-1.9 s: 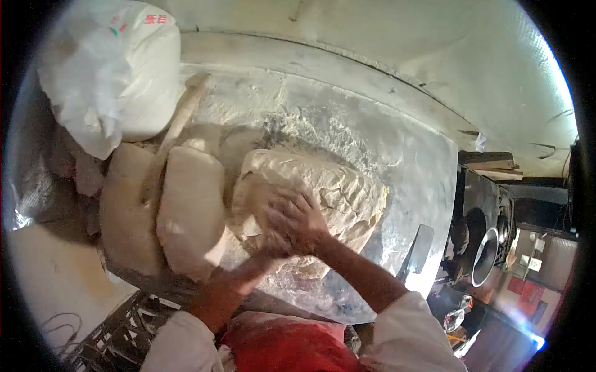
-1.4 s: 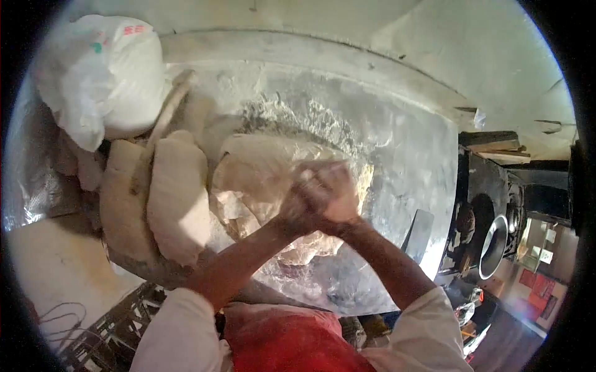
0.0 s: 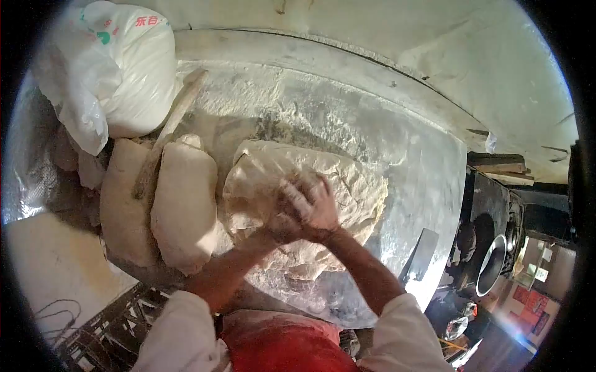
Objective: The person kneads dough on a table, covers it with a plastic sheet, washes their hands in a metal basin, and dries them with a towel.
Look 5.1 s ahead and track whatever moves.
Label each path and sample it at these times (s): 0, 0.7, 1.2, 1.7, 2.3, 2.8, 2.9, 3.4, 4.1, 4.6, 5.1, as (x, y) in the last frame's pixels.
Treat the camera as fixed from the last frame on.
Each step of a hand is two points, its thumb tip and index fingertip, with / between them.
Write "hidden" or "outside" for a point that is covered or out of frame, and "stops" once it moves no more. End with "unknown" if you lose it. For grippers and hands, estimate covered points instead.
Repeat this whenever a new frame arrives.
large dough piece: (304, 203) (302, 250) (292, 280) (290, 269) (273, 230) (252, 214) (254, 215) (252, 208) stops
left hand: (301, 206)/(302, 186) (271, 263)/(269, 249) (259, 313)/(257, 303) (243, 280)/(238, 269) (258, 269)/(239, 227) (242, 271)/(212, 239) (179, 258)/(195, 222) (201, 272)/(264, 237) (373, 289)/(402, 275) (367, 242)/(375, 238) (388, 273)/(386, 265)
right hand: (287, 209)/(287, 179) (318, 279)/(341, 263) (309, 326)/(308, 321) (349, 273)/(350, 260) (303, 268)/(313, 249) (259, 214)/(279, 183) (263, 222)/(289, 189) (251, 253)/(265, 211) (393, 289)/(411, 263) (382, 321)/(405, 301) outside

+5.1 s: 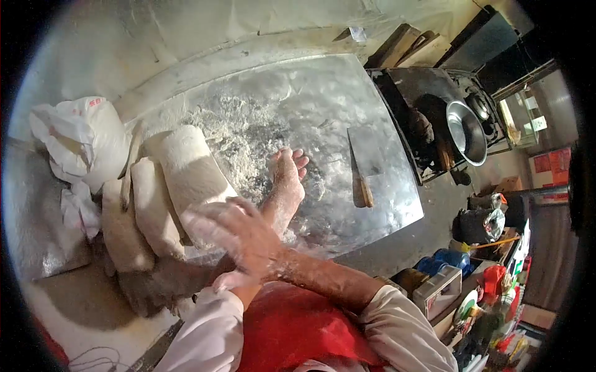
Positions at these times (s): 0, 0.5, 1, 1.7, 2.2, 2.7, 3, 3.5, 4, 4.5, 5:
left hand: (287, 151)/(287, 150) (272, 154)/(279, 157) (285, 170)/(284, 157) (295, 205)/(297, 196) (261, 141)/(280, 137) (258, 109)/(255, 102) (283, 152)/(260, 128) (320, 190)/(314, 155) (233, 155)/(227, 127) (233, 181)/(225, 150) (206, 209)/(181, 188)
right hand: (217, 283)/(194, 217) (196, 241)/(192, 202) (216, 209)/(210, 176) (183, 209)/(187, 213) (278, 185)/(274, 182) (265, 132)/(231, 138) (274, 128)/(261, 130) (261, 139)/(259, 147) (251, 170)/(246, 156) (250, 184)/(243, 167) (271, 242)/(267, 225)

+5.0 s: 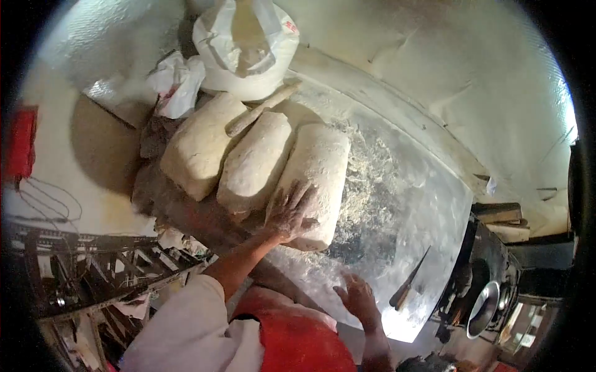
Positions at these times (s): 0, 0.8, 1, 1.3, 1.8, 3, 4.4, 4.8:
wooden rolling pin: (262, 108) (270, 113) (300, 123) (320, 111) (320, 101) stops
white plastic sheet: (177, 84) (177, 84) (177, 84) (177, 84) (174, 78) (247, 183) (250, 185) (260, 160)
left hand: (315, 219)/(314, 186) (244, 132)/(242, 117) (254, 135)/(252, 117) (250, 91)/(250, 83) (168, 99)/(165, 89) (156, 138)/(159, 133) (151, 126)/(152, 115) (161, 101)/(158, 92)
right hand: (337, 287)/(344, 272) (278, 272)/(290, 261) (266, 267)/(279, 257) (270, 251)/(280, 242) (261, 248)/(272, 236) (359, 267)/(361, 260) (365, 216)/(363, 227) (402, 196)/(408, 196)

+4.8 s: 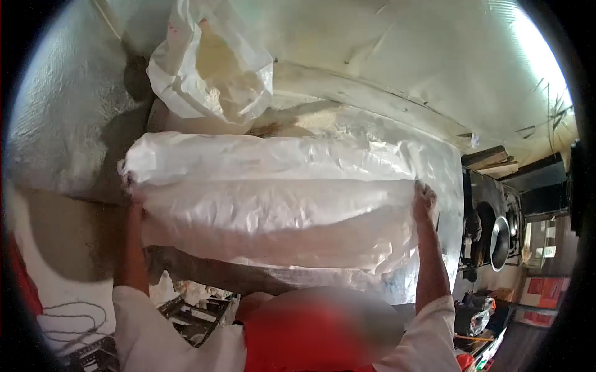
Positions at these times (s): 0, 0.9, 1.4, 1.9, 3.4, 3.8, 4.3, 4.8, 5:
white plastic sheet: (277, 200) (274, 205) (270, 201) (270, 200) (294, 208) stops
cleaver with wooden handle: (437, 243) (437, 243) (437, 243) (437, 243) (437, 243) (432, 232) (373, 228) stops
left hand: (141, 172)/(132, 161) (154, 227)/(140, 215) (197, 186)/(184, 164) (192, 176)/(180, 157) (361, 260)/(370, 239) (367, 251)/(371, 223) (369, 253)/(374, 220) (400, 275)/(413, 260) (438, 308)/(446, 298)
right hand: (412, 185)/(415, 181) (389, 238)/(391, 240) (341, 195)/(358, 182) (351, 195)/(355, 188) (424, 282)/(436, 276) (422, 259)/(423, 259) (408, 297)/(413, 291) (352, 368)/(348, 370) (388, 363)/(383, 365)

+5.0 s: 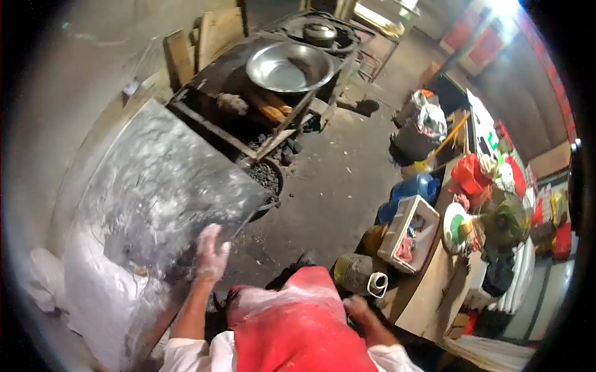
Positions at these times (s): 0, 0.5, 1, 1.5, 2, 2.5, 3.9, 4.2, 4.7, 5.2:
left hand: (223, 247)/(215, 229) (293, 171)/(288, 155) (305, 87)/(295, 81) (271, 69)/(267, 78) (260, 78)/(267, 79) (268, 71)/(284, 70) (269, 68)/(275, 67) (260, 76)/(267, 75) (277, 64)/(279, 60) (278, 48)/(281, 50)
right hand: (345, 300)/(349, 302) (367, 186)/(367, 184) (368, 115)/(369, 113) (300, 74)/(294, 63) (271, 77)/(267, 78) (267, 62)/(263, 67) (282, 69)/(274, 65) (279, 73)/(275, 71) (292, 55)/(285, 59) (283, 58)/(277, 67)

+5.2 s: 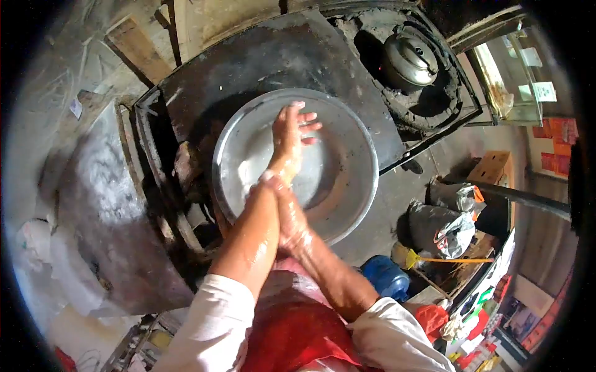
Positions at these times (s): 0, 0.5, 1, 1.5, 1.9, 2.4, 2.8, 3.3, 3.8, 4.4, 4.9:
left hand: (294, 106)/(303, 106) (292, 129)/(286, 130) (276, 119)/(287, 123) (298, 167)/(297, 162) (279, 182)/(283, 172) (249, 135)/(272, 138) (289, 162)/(299, 169) (308, 178)/(316, 181) (255, 144)/(266, 140) (264, 140)/(286, 133) (260, 151)/(278, 141)
right hand: (270, 175)/(256, 182) (276, 137)/(281, 133) (253, 185)/(244, 182) (203, 246)/(200, 228) (284, 156)/(281, 145) (276, 139)/(263, 134) (263, 125)/(258, 126) (259, 144)/(257, 136) (277, 153)/(281, 138) (268, 161)/(268, 140) (262, 160)/(262, 142)

